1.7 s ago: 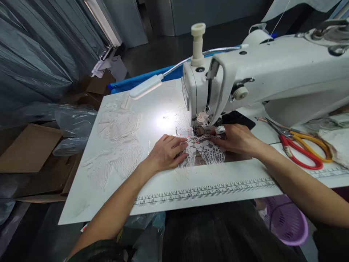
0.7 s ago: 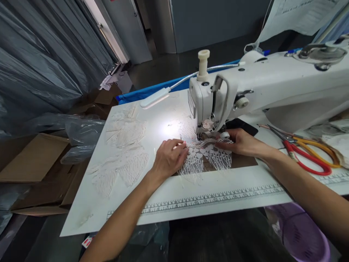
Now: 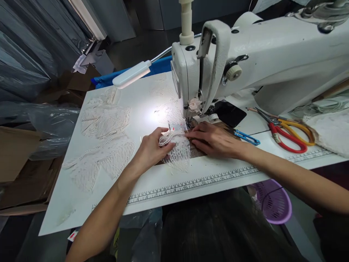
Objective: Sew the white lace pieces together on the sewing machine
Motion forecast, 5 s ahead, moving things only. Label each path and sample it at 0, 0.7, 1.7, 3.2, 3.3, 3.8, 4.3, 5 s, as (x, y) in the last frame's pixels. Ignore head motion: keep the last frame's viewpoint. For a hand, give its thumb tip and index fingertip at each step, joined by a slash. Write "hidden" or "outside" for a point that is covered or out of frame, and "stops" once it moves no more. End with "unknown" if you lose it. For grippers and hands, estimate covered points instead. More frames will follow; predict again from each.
left hand: (176, 145)/(170, 132) (178, 141)/(169, 130) (176, 140)/(169, 132) (167, 139)/(165, 132) (167, 138)/(164, 131) (170, 138)/(165, 131) stops
right hand: (195, 142)/(186, 137) (196, 140)/(186, 137) (198, 148)/(187, 146) (199, 139)/(187, 137) (198, 141)/(187, 139) (197, 139)/(186, 134) (199, 144)/(187, 143) (198, 145)/(187, 143)

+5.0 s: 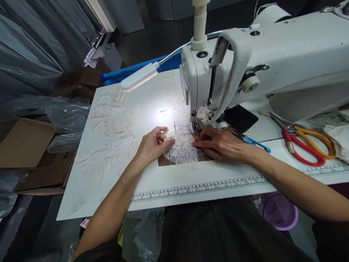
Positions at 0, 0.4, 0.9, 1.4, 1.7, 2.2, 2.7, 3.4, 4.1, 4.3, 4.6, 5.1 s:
white lace piece: (181, 144) (181, 144) (187, 140) (187, 142) (188, 144) (189, 142) (189, 140) (191, 141) (192, 139) (193, 138) (189, 132) (189, 133)
left hand: (175, 141)/(169, 131) (174, 143)/(170, 131) (191, 152)/(193, 144) (188, 150)/(187, 139) (180, 146)/(185, 141) (190, 148)/(190, 136) (193, 143)/(195, 132) (193, 143)/(195, 132) (193, 138)/(196, 130) (194, 136)/(194, 128) (195, 137)/(194, 128) (193, 152)/(192, 150)
right hand: (203, 149)/(192, 147) (203, 149)/(193, 148) (202, 150)/(192, 148) (202, 150)/(192, 147) (202, 150)/(192, 147) (202, 150)/(193, 147) (205, 146)/(194, 144) (204, 147)/(195, 144) (203, 142)/(195, 136) (204, 141)/(196, 135) (211, 135)/(205, 130) (218, 139)/(209, 137)

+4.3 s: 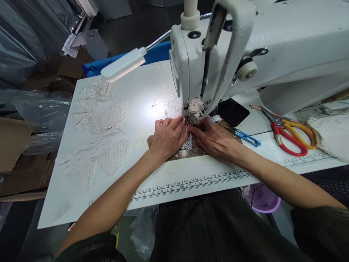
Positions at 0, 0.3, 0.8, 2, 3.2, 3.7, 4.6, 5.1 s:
white lace piece: (186, 134) (181, 127) (182, 128) (181, 128) (180, 125) (177, 123) (174, 118) (174, 114)
left hand: (187, 132)/(187, 123) (189, 133)/(187, 123) (186, 148)/(186, 145) (184, 141)/(186, 142) (186, 145)/(189, 148) (188, 154)/(189, 148) (187, 149)/(190, 136) (187, 143)/(188, 128)
right hand: (197, 136)/(189, 130) (204, 130)/(198, 125) (211, 134)/(202, 132) (198, 147)/(187, 145) (200, 137)/(188, 136) (197, 139)/(189, 135) (198, 137)/(189, 129) (199, 135)/(190, 129)

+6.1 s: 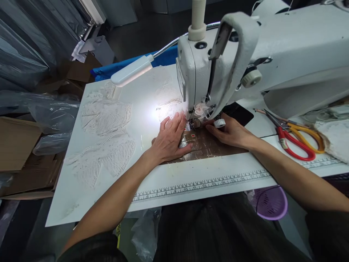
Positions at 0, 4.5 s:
white lace piece: (173, 111) (175, 123)
left hand: (192, 145)/(189, 119) (181, 132)/(186, 125)
right hand: (207, 129)/(207, 130) (227, 119)/(224, 118)

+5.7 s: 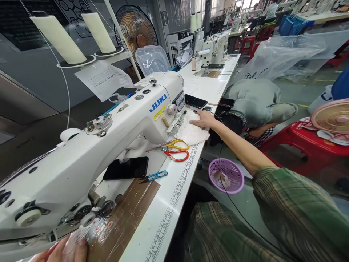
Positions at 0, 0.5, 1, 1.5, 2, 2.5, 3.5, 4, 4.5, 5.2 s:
stack of white lace pieces: (192, 130) (191, 129) (196, 125) (157, 214) (128, 258) (128, 258) outside outside (128, 259) outside
thin sheer white fabric piece: hidden hidden hidden hidden hidden hidden hidden (159, 239) (186, 140) (186, 140)
right hand: (189, 122)/(195, 119) (192, 123)/(195, 122) (197, 113)/(195, 111) (152, 199)/(147, 184) (141, 225)/(144, 201) (143, 196)/(146, 190) outside (156, 220)/(157, 224) (187, 136)/(185, 121) (134, 225)/(118, 216)

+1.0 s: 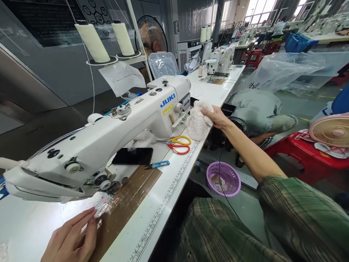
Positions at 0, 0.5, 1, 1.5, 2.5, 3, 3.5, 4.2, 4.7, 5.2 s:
stack of white lace pieces: (198, 122) (163, 180) (135, 220) (135, 220) (118, 232) (118, 235) (138, 218) (138, 221) (132, 221) (135, 214)
thin sheer white fabric piece: hidden hidden hidden hidden hidden (159, 210) (189, 134) stops
left hand: (97, 227)/(99, 210) (152, 258)/(127, 193) (114, 236)/(108, 219) (104, 243)/(107, 235) outside/(143, 255) outside/(110, 256) (125, 243)/(110, 232) (112, 249)/(101, 231) (100, 253)/(104, 244) outside/(126, 254)
right hand: (200, 110)/(199, 110) (161, 166)/(155, 160) (145, 200)/(147, 183) (147, 177)/(150, 174) (147, 253)/(125, 244) (160, 191)/(159, 195) (190, 131)/(189, 118) (138, 201)/(123, 192) (147, 196)/(142, 195) (161, 199)/(150, 189)

